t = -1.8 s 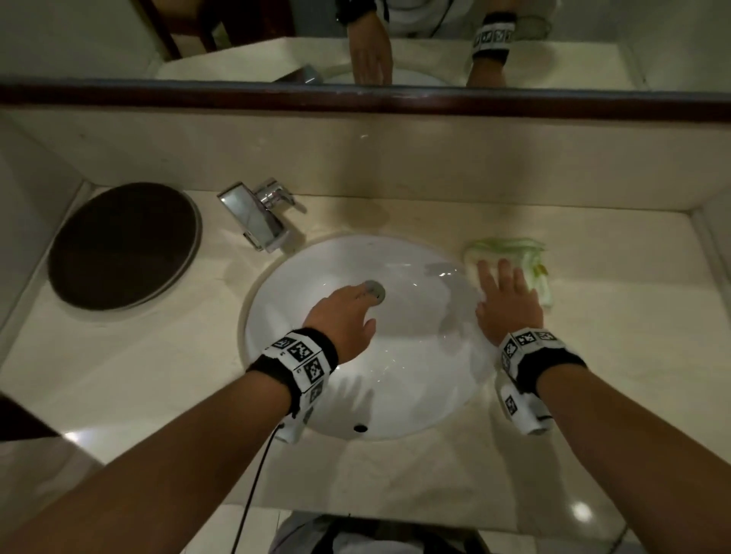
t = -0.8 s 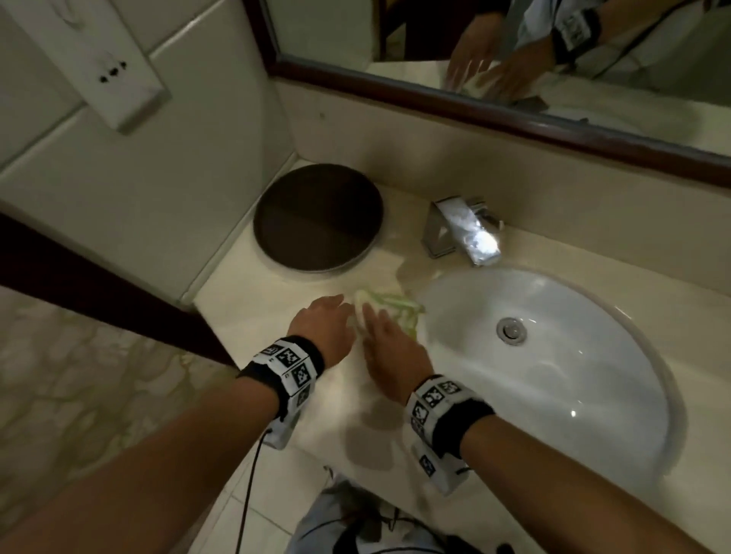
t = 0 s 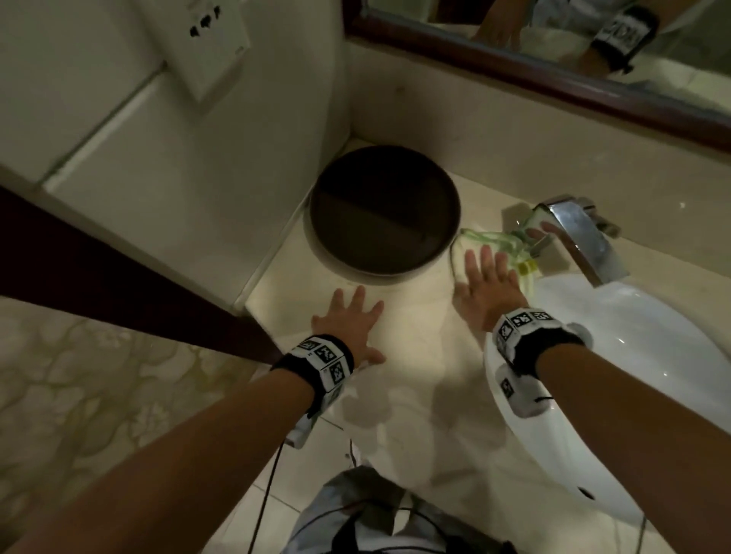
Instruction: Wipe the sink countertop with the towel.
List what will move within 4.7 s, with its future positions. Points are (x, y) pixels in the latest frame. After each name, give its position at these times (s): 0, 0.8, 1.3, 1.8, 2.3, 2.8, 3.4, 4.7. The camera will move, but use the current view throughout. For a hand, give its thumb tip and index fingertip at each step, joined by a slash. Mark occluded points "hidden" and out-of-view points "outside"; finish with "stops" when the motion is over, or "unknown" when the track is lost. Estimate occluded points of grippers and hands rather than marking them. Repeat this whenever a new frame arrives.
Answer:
white and green towel: (493, 255) (427, 336) (467, 271) (456, 304) (453, 324) (466, 312) (476, 237) (473, 198)
round dark brown tray: (385, 210) (385, 210) (385, 210) (385, 210) (384, 210) (367, 252) (342, 313) (338, 321)
left hand: (385, 358)/(381, 300) (384, 358)/(382, 300) (383, 358)/(380, 300) (384, 356)/(383, 299) (368, 281)/(382, 263) (347, 321)/(357, 313) (325, 394)/(339, 381) (375, 338)/(348, 271)
right hand: (460, 284)/(468, 252) (407, 386)/(398, 346) (438, 306)/(438, 271) (431, 347)/(429, 308) (430, 374)/(425, 330) (433, 348)/(435, 310) (451, 272)/(451, 238) (447, 228)/(447, 199)

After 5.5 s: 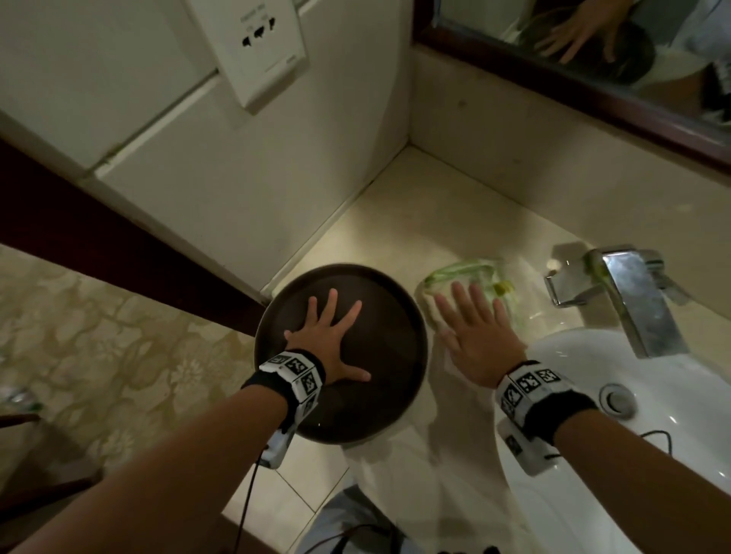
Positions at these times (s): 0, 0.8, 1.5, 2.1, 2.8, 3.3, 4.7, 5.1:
white and green towel: (467, 287) (449, 256) (499, 218) (430, 242) (467, 207) (416, 217) (370, 219) (414, 187)
right hand: (445, 327)/(438, 294) (427, 293)/(423, 261) (472, 249)/(466, 220) (407, 279)/(395, 254) (439, 242)/(434, 214) (404, 253)/(390, 232) (355, 247)/(339, 238) (399, 217)/(387, 198)

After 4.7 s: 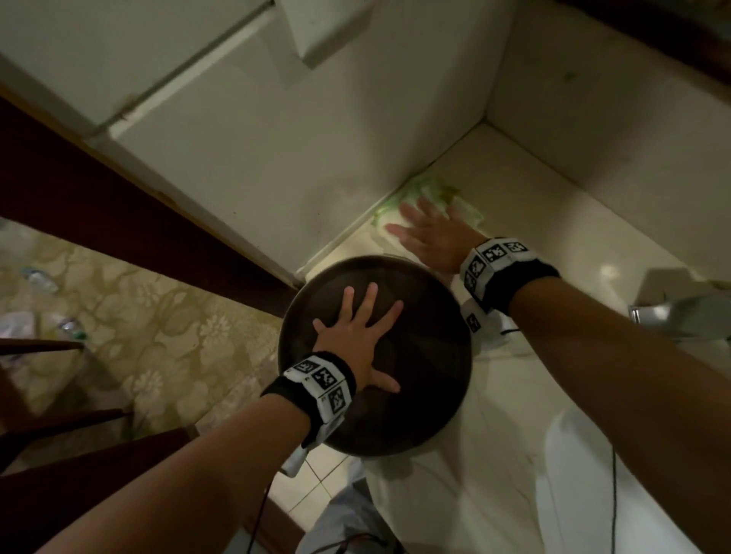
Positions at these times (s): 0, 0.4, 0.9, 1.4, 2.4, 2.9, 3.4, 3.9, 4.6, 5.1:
white and green towel: (425, 208) (482, 175) (577, 218) (558, 308) (572, 292) (567, 351) (558, 375) (560, 378) (455, 340) (368, 272)
round dark brown tray: (375, 355) (373, 355) (371, 356) (368, 356) (369, 358) (394, 316) (467, 244) (489, 223) stops
left hand: (396, 393)/(401, 304) (395, 391)/(400, 304) (396, 393)/(401, 305) (395, 394)/(402, 306) (394, 405)/(392, 344) (425, 386)/(414, 310) (487, 314)/(483, 246) (503, 291)/(509, 227) (395, 297)/(409, 278) (310, 320)/(326, 310)
right hand: (403, 238)/(386, 225) (459, 209)/(447, 184) (538, 247)/(537, 212) (515, 339)/(516, 298) (527, 323)/(531, 283) (525, 390)/(522, 341) (514, 426)/(513, 379) (513, 418)/(513, 372) (416, 383)/(414, 340) (337, 319)/(333, 280)

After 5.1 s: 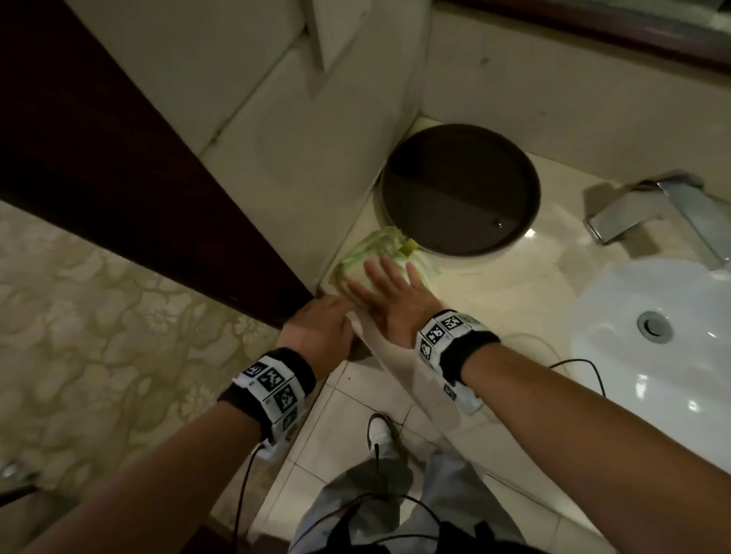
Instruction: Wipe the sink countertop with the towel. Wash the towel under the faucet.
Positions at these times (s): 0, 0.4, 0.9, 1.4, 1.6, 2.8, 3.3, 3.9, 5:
white and green towel: (379, 260) (428, 334) (505, 364) (537, 307) (533, 344) (654, 484) (632, 463) (625, 477) outside
left hand: (347, 318)/(355, 306) (382, 320)/(387, 307) (469, 353)/(477, 343) (439, 354)/(445, 340) (450, 357)/(454, 344) (606, 488)/(610, 470) (588, 473)/(586, 462) (602, 475)/(594, 431) outside/(728, 285)
right hand: (367, 312)/(350, 278) (416, 388)/(395, 357) (485, 424)/(462, 388) (504, 344)/(498, 307) (506, 393)/(490, 349) (630, 549)/(602, 503) (614, 537)/(576, 493) (654, 493)/(626, 448) outside

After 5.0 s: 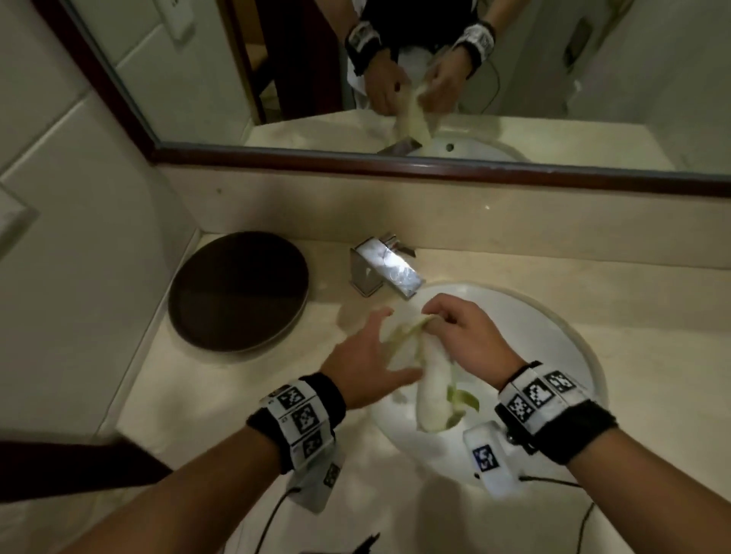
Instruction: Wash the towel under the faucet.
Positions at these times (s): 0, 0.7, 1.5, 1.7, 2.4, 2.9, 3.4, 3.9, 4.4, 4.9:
white and green towel: (435, 375) (394, 335) (426, 323) (418, 331) (424, 321) (424, 323) (422, 323) (412, 330) (419, 323) (423, 326)
left hand: (422, 365)/(397, 315) (390, 322)/(384, 327) (419, 320)/(424, 312) (410, 328)/(418, 320) (431, 333)/(423, 326) (432, 338)/(421, 319) (408, 326)/(403, 314) (401, 336)/(404, 325) (428, 347)/(423, 335) (412, 329)/(408, 316)
right hand: (426, 322)/(423, 325) (408, 248)/(419, 264) (436, 296)/(422, 313) (431, 314)/(423, 312) (431, 300)/(423, 299) (417, 298)/(415, 308) (429, 298)/(419, 311) (415, 315)/(407, 324) (415, 300)/(412, 310) (428, 300)/(419, 323)

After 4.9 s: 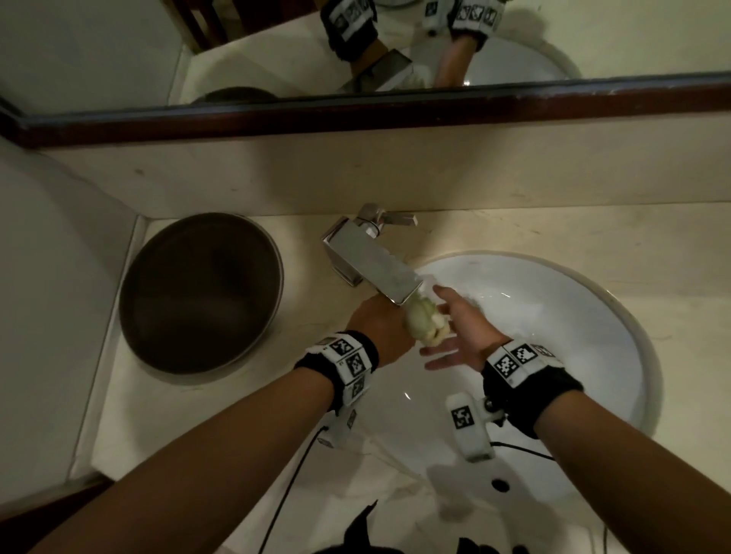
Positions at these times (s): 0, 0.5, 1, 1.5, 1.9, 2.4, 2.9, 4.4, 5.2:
white and green towel: (426, 320) (419, 329) (419, 326) (426, 320) (416, 316) (418, 334) (414, 330) (422, 338) (419, 318)
left hand: (412, 327)/(407, 306) (414, 331)/(415, 297) (433, 354)/(426, 339) (459, 341)/(440, 329) (438, 339)/(436, 314) (404, 321)/(415, 318) (405, 313)/(413, 324) (405, 333)/(419, 301) (433, 353)/(430, 333)
right hand: (431, 289)/(421, 316) (416, 289)/(413, 307) (416, 303)/(415, 311) (424, 290)/(422, 320) (423, 296)/(423, 290) (436, 301)/(429, 302) (429, 304)/(424, 293) (418, 295)/(411, 310) (413, 291)/(415, 305)

